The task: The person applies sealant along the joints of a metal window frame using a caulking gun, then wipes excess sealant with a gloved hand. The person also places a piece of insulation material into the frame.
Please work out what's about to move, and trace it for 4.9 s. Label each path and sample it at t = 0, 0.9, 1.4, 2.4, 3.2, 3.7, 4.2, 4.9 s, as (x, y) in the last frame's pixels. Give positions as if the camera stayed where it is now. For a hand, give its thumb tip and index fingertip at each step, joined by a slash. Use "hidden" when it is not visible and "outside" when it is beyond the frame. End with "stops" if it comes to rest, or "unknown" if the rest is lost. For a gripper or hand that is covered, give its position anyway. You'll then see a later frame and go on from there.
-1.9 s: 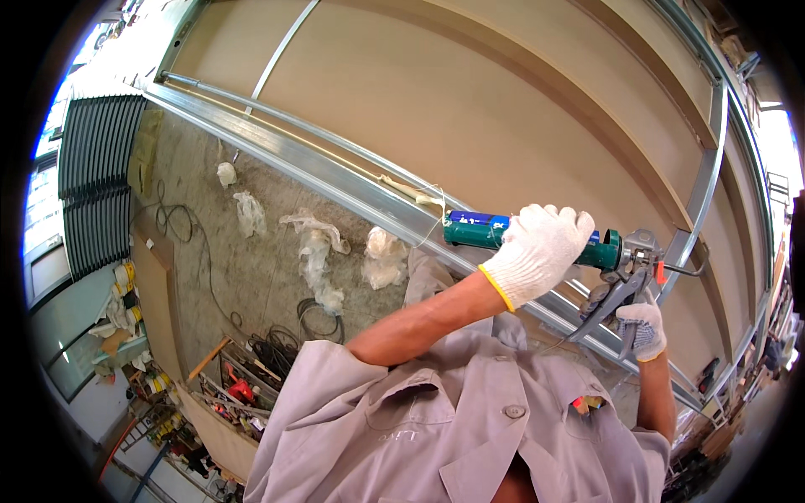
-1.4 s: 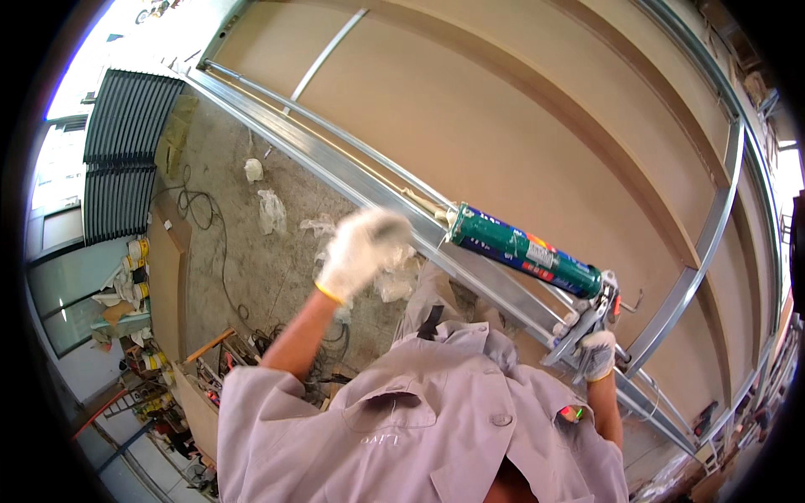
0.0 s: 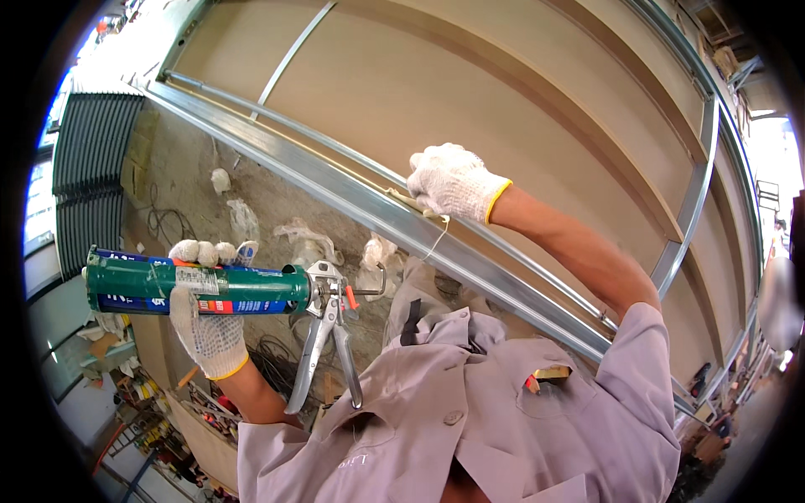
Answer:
green caulking gun with sealant cartridge: (233, 288) (249, 269) (250, 267) (256, 269) (259, 269) (263, 270) (265, 274) (269, 275)
cream plastic sealant nozzle: (404, 199) hidden hidden hidden hidden hidden (454, 224) (524, 269)
left hand: (177, 295)/(188, 248) (218, 261)/(235, 228) (231, 262)/(243, 232) (230, 259)/(243, 231) (231, 256)/(244, 232) (233, 259)/(243, 233) (233, 259)/(243, 235) (243, 260)/(253, 233)
right hand: (422, 200)/(424, 197) (424, 198)/(428, 197) (427, 200)/(421, 195) (425, 205)/(423, 204) (444, 215)/(438, 217) (467, 228)/(464, 226) (497, 256)/(501, 251) (555, 290)/(556, 290)

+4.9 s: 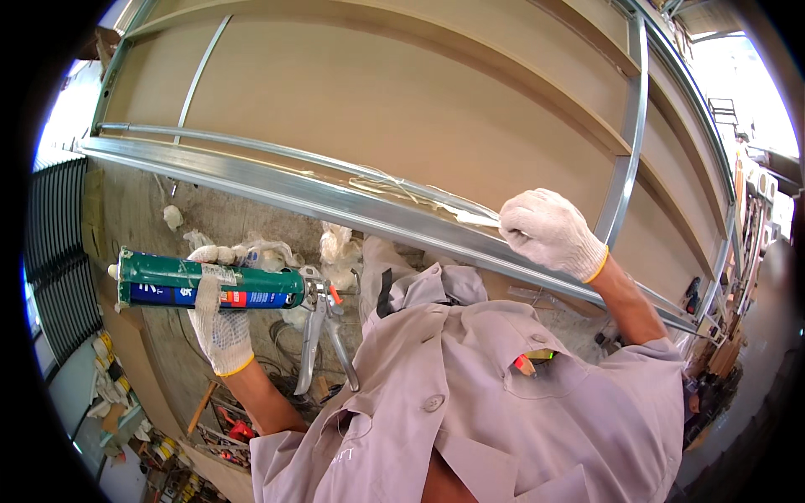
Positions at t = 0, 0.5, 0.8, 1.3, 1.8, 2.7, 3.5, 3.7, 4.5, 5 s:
green caulking gun with sealant cartridge: (233, 285) (252, 276) (282, 276) (301, 273) (332, 282) (449, 244) (467, 230) (472, 229) (479, 227) (483, 229)
cream plastic sealant nozzle: (473, 216) (568, 211) (548, 175) (529, 198) (525, 200) (558, 234) (571, 231) (575, 227) (594, 232) (584, 236)
left hand: (205, 278)/(209, 250) (271, 273)/(254, 236) (311, 281)/(300, 258) (327, 286)/(321, 261) (357, 289)/(352, 268) (452, 263)/(438, 239) (462, 245)/(458, 217) (470, 246)/(467, 217) (478, 244)/(471, 220) (484, 248)/(479, 222)
right hand: (511, 231)/(511, 230) (604, 222)/(607, 221) (581, 182)/(584, 182) (554, 193)/(554, 194) (553, 207)/(553, 206) (588, 244)/(589, 238) (595, 238)/(598, 233) (598, 236)/(601, 231) (612, 242)/(618, 233) (594, 246)/(597, 233)

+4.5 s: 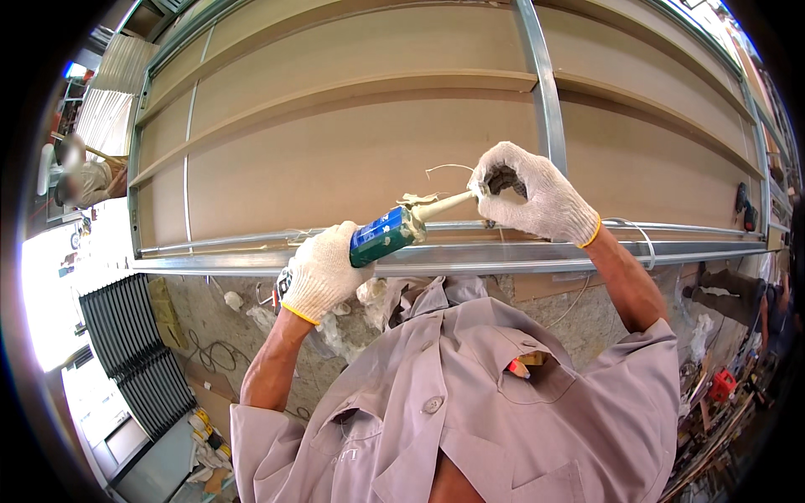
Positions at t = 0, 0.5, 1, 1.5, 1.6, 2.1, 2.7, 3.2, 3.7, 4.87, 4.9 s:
green caulking gun with sealant cartridge: (365, 245) (367, 246) (373, 248) (376, 252) (379, 253) (381, 251) (378, 251) (372, 250) (371, 253) (359, 250) (358, 252)
cream plastic sealant nozzle: (444, 205) (445, 213) (445, 217) (448, 220) (450, 221) (450, 225) (446, 224) (449, 227) (451, 239) (434, 249) (433, 249)
left hand: (367, 260)/(357, 241) (373, 261)/(361, 241) (376, 265)/(362, 242) (385, 272)/(370, 248) (387, 271)/(372, 248) (385, 271)/(373, 243) (378, 269)/(365, 239) (370, 269)/(358, 241) (365, 265)/(358, 237) (340, 256)/(344, 231) (338, 257)/(342, 233)
right hand: (483, 202)/(483, 189) (469, 216)/(462, 201) (465, 212)/(461, 203) (467, 215)/(468, 206) (469, 219)/(469, 209) (476, 224)/(468, 214) (466, 221)/(464, 215) (466, 233)/(455, 207) (455, 246)/(462, 238) (440, 256)/(459, 252) (438, 254)/(457, 248)

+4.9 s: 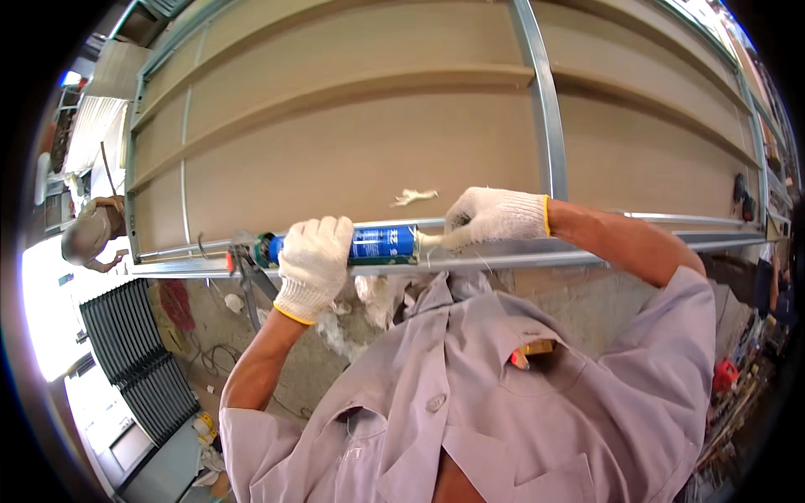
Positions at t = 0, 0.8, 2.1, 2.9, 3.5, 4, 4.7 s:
green caulking gun with sealant cartridge: (357, 245) (249, 276) (245, 313) (215, 297) (249, 315) (244, 314) (252, 312)
cream plastic sealant nozzle: (433, 240) (226, 205) (202, 256) (114, 275) (132, 293) (151, 297) (163, 307)
left hand: (337, 251)/(341, 227) (272, 282)/(260, 278) (259, 307)/(254, 305) (208, 280)/(204, 267) (228, 300)/(224, 287) (236, 301)/(233, 291) (242, 300)/(236, 291)
right hand: (438, 245)/(457, 239) (469, 119)/(439, 152) (472, 127)/(484, 117) (452, 162)/(433, 140) (514, 117)/(432, 133) (342, 178)/(320, 155) (451, 155)/(425, 136)

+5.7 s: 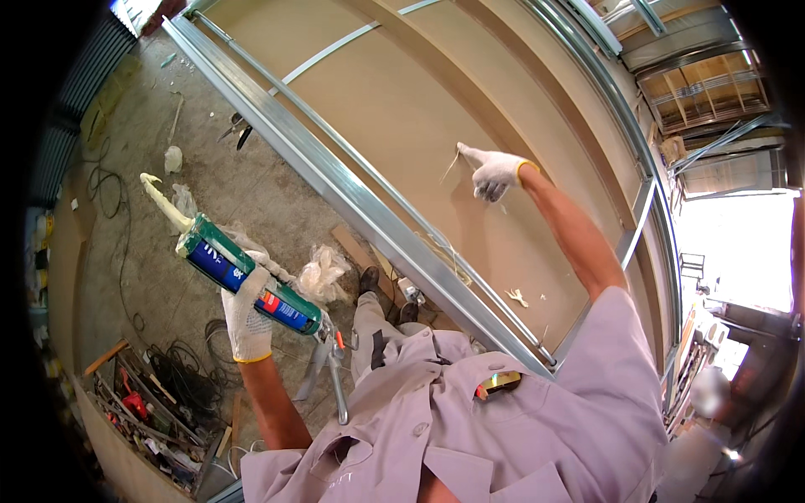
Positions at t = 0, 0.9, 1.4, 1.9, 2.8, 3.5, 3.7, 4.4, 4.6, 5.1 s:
green caulking gun with sealant cartridge: (260, 284) (255, 290) (309, 325) (398, 360) (418, 376) (504, 437) (527, 429) (533, 384) (552, 385) (546, 348)
cream plastic sealant nozzle: (166, 206) (157, 181) (263, 200) hidden hidden (577, 434) (617, 420) (565, 336) (555, 322) (468, 276)
left hand: (262, 269)/(258, 258) (254, 266)/(252, 249) (322, 320)/(319, 282) (390, 364)/(397, 343) (406, 375)/(414, 364) (493, 452)/(503, 421) (520, 443)/(530, 406) (560, 390)/(562, 374) (570, 377)/(574, 360) (556, 351)/(557, 312)
right hand: (484, 184)/(463, 147) (526, 283)/(520, 247) (459, 407)/(471, 381) (380, 367)/(388, 355) (370, 399)/(376, 395) (421, 467)/(416, 462) (439, 469)/(433, 462) (522, 431)/(498, 408) (560, 439)/(543, 416) (578, 422)/(569, 388)

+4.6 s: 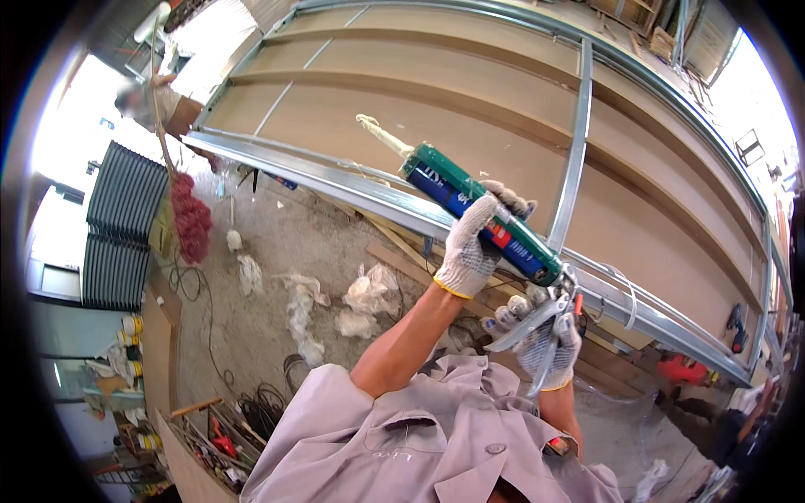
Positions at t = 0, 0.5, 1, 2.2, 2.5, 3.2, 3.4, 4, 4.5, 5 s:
green caulking gun with sealant cartridge: (491, 226) (492, 208) (489, 200) (390, 160) (396, 152) (493, 190) (524, 205) (595, 241) (624, 248) (594, 176)
cream plastic sealant nozzle: (386, 138) (389, 178) (396, 198) (317, 156) (324, 157) (404, 190) (430, 203) (503, 243) (536, 258) hidden
left hand: (487, 200)/(495, 188) (467, 187)/(494, 177) (459, 186)/(496, 182) (345, 164)/(377, 152) (365, 158)/(393, 149) (459, 183)/(492, 185) (485, 193)/(524, 202) (563, 228)/(601, 248) (589, 240)/(626, 253) (560, 223)/(618, 240)
right hand: (576, 320)/(536, 293) (578, 279)/(563, 253) (583, 240)/(563, 222) (434, 188)/(440, 190) (440, 162)/(441, 174) (568, 212)/(566, 220) (602, 229)/(599, 234) (678, 261)/(672, 262) (699, 254)/(691, 251) (623, 161)/(635, 172)

